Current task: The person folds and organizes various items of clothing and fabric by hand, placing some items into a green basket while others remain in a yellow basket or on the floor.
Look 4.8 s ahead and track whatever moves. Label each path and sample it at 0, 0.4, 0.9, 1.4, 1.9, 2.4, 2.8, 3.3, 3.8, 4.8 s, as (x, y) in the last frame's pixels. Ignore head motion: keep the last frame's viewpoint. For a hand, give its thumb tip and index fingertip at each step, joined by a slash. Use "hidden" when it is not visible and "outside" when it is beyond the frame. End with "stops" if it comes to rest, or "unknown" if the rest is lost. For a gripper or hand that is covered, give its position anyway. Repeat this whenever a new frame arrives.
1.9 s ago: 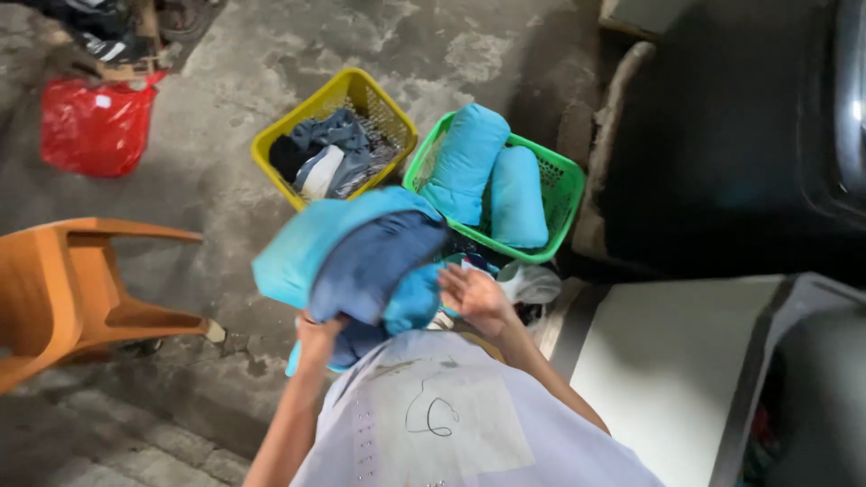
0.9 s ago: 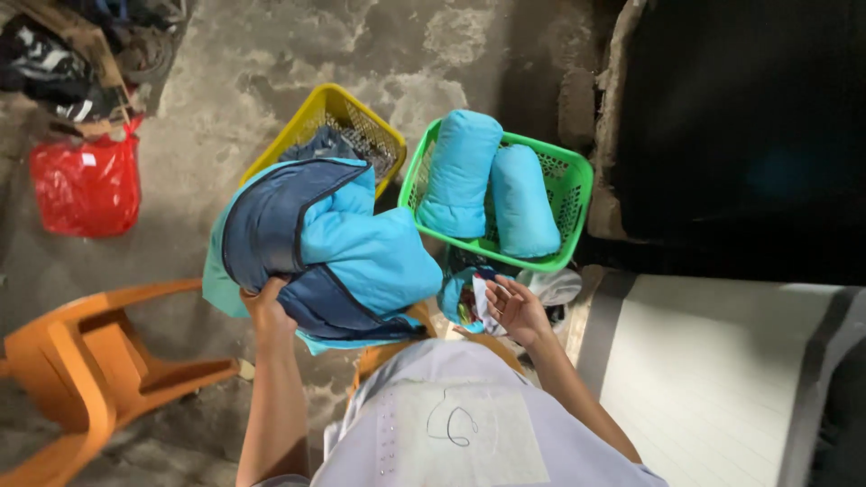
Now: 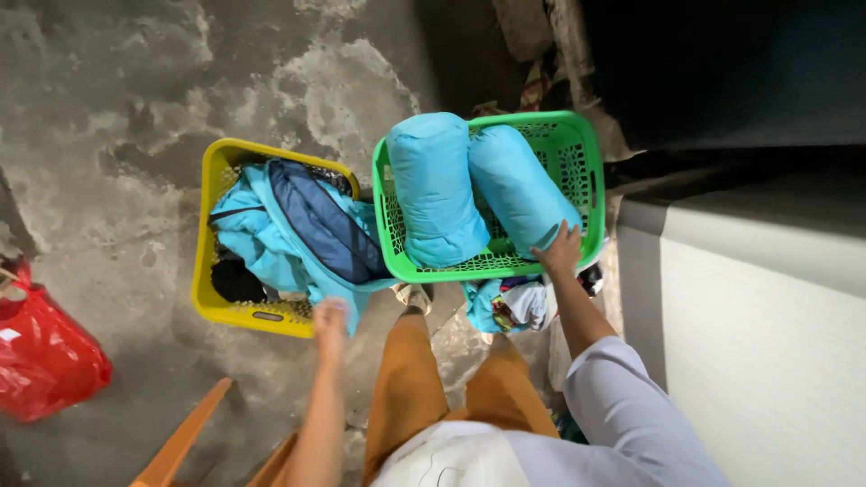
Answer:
rolled turquoise sleeping bag in stuff sack: (524, 188) (524, 188) (524, 188) (524, 188) (514, 192) (566, 230) (652, 350) (609, 457) (574, 454) (566, 433)
green plastic laundry basket: (489, 198) (477, 195) (467, 183) (474, 190) (473, 193) (475, 196) (549, 226) stops
left hand: (339, 301)/(338, 298) (377, 335)/(377, 324) (367, 241)/(354, 238) (381, 252)/(382, 248) (406, 265)/(380, 239) (426, 265)/(417, 247) (472, 250)/(466, 230) (511, 293)/(533, 286) (518, 322)/(536, 307) (534, 335)/(545, 307)
right hand: (528, 249)/(568, 215) (523, 246)/(552, 219) (512, 260)/(549, 220) (527, 259)/(558, 244) (526, 244)/(544, 240) (548, 255)/(561, 245) (602, 354)/(610, 343) outside (638, 469)/(622, 428) (575, 410)/(578, 370)

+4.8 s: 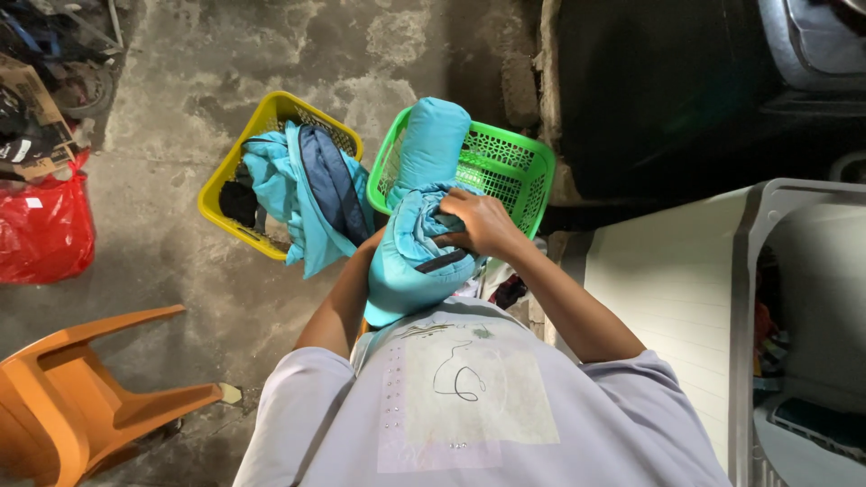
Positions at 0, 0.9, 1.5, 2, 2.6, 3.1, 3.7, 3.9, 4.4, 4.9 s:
rolled turquoise sleeping bag in stuff sack: (422, 254) (457, 236) (411, 221) (386, 188) (373, 192) (368, 177) (443, 217) (448, 239) (448, 269) (418, 230)
left hand: (429, 224)/(445, 222) (453, 299)/(440, 284) (365, 208)/(381, 193) (370, 185)/(388, 174) (381, 201)/(400, 188) (345, 166)/(367, 149) (374, 217)/(390, 179) (418, 227)/(418, 190) (419, 233)/(429, 227) (474, 275)/(481, 274)
right hand: (435, 245)/(445, 214) (465, 233)/(490, 224) (443, 298)/(453, 285) (471, 300)/(470, 297) (451, 289)/(448, 269) (455, 278)/(449, 252) (472, 259)/(467, 236) (469, 270)/(469, 242) (496, 285)/(480, 221) (464, 277)/(493, 242)

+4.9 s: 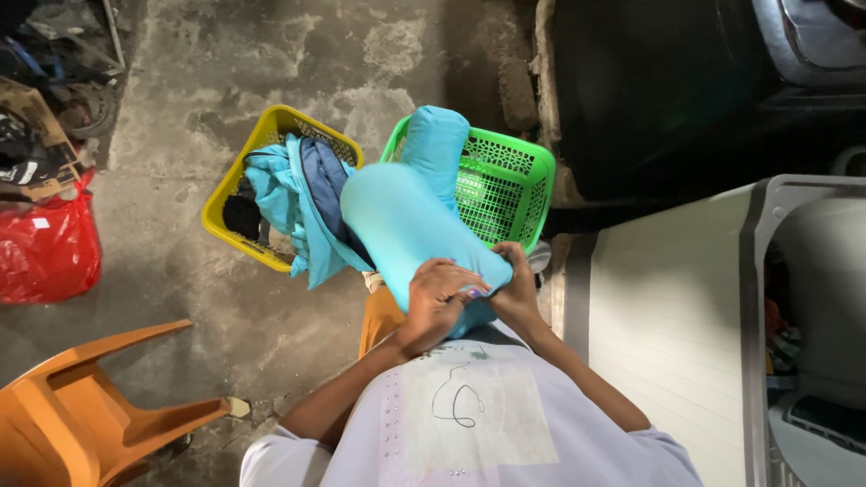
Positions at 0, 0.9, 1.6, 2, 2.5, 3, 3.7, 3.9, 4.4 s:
rolled turquoise sleeping bag in stuff sack: (419, 243) (431, 242) (460, 264) (457, 259) (456, 248) (455, 244) (456, 240) (445, 250) (446, 258)
left hand: (476, 288)/(483, 287) (395, 138)/(391, 132) (454, 175)/(443, 168) (450, 200)/(446, 195) (428, 204)/(405, 165) (420, 198)/(404, 170) (403, 174)/(408, 137) (447, 172)/(441, 123) (463, 160)/(416, 156)
right hand: (467, 289)/(495, 254) (469, 340)/(463, 320) (477, 188)/(486, 141) (470, 211)/(495, 191) (475, 215)/(490, 209) (484, 200)/(490, 173) (481, 186)/(480, 193) (453, 195)/(457, 199) (468, 254)/(479, 242)

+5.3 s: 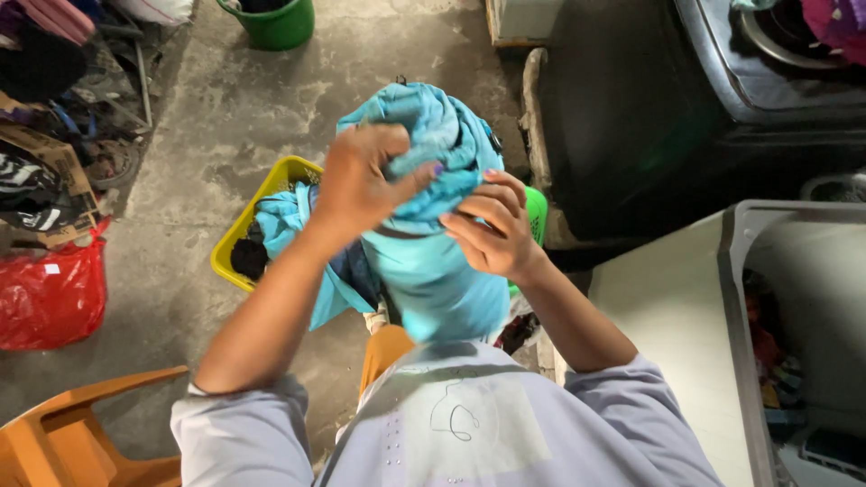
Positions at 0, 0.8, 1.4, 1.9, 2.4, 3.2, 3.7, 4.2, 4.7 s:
rolled turquoise sleeping bag in stuff sack: (433, 210) (439, 278) (440, 296) (442, 302) (439, 297) (434, 295) (434, 295) (442, 292) (450, 284)
left hand: (436, 175)/(391, 172) (467, 303)/(450, 305) (449, 302)/(424, 268) (431, 287)/(415, 256) (461, 321)/(428, 276) (462, 317)/(442, 301) (474, 324)/(451, 314) (474, 323)/(457, 311) (419, 278)/(416, 262)
right hand: (444, 230)/(446, 221) (495, 275)/(488, 245) (484, 278)/(477, 268) (486, 287)/(481, 275) (484, 289)/(478, 282) (472, 287)/(471, 270) (434, 270)/(438, 262) (441, 235)/(454, 246) (457, 293)/(456, 283)

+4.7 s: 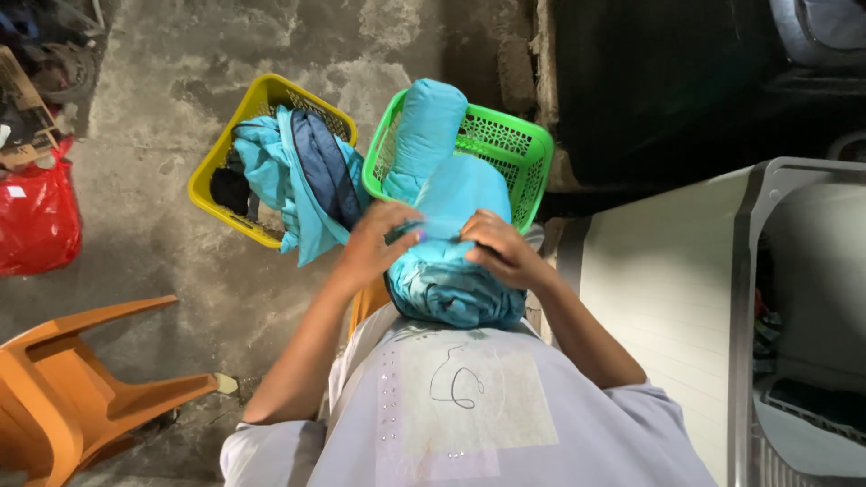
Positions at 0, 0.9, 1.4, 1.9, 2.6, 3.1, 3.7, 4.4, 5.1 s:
rolled turquoise sleeping bag in stuff sack: (456, 246) (482, 253) (458, 248) (420, 266) (363, 273) (304, 280) (275, 290) (312, 280) (331, 281)
left hand: (421, 237)/(418, 219) (461, 219)/(455, 217) (405, 272)/(418, 280) (423, 264)/(389, 252) (380, 287)/(349, 291) (326, 289)/(317, 298) (312, 299)/(297, 314) (341, 316)/(329, 321) (357, 339)/(349, 337)
right hand: (464, 258)/(463, 246) (460, 289)/(465, 273) (465, 236)/(469, 227) (390, 325)/(406, 312) (363, 329)/(364, 318) (304, 329)/(308, 316) (324, 270)/(312, 237) (334, 236)/(345, 228) (333, 237)/(344, 229)

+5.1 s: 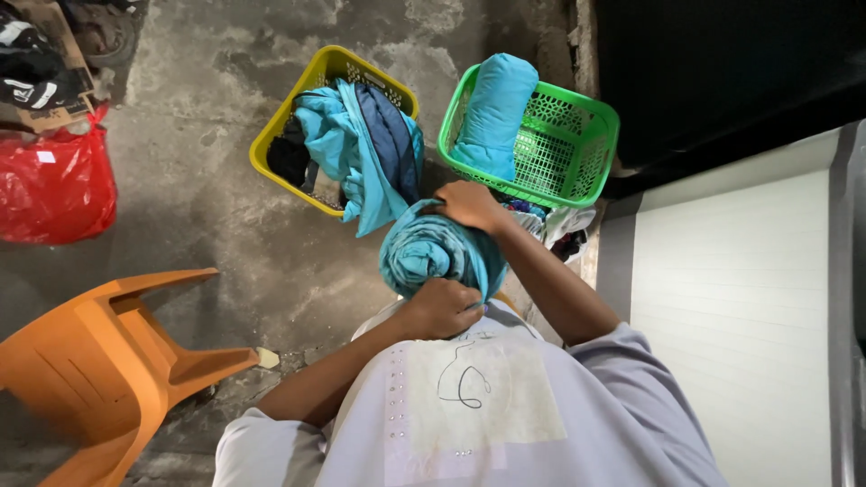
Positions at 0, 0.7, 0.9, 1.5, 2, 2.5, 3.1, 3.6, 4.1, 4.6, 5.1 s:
rolled turquoise sleeping bag in stuff sack: (440, 253) (455, 231) (458, 244) (467, 255) (467, 258) (453, 238) (443, 253) (457, 259) (474, 239) (501, 234) (535, 229)
left hand: (481, 309)/(468, 308) (459, 259)/(437, 252) (455, 243)/(423, 233) (453, 232)/(438, 240) (452, 237)/(434, 242) (460, 249)/(448, 257) (466, 262)/(455, 270) (444, 248)/(436, 243) (456, 241)/(439, 213) (502, 234)/(470, 206) (531, 228)/(507, 197)
right hand: (434, 209)/(441, 203) (480, 210)/(483, 217) (466, 221)/(475, 233) (469, 233)/(472, 242) (468, 238)/(470, 247) (467, 246)/(482, 247) (470, 233)/(474, 229) (476, 262)/(482, 267) (492, 241)/(501, 257) (527, 232)/(535, 248) (551, 241)/(571, 253)

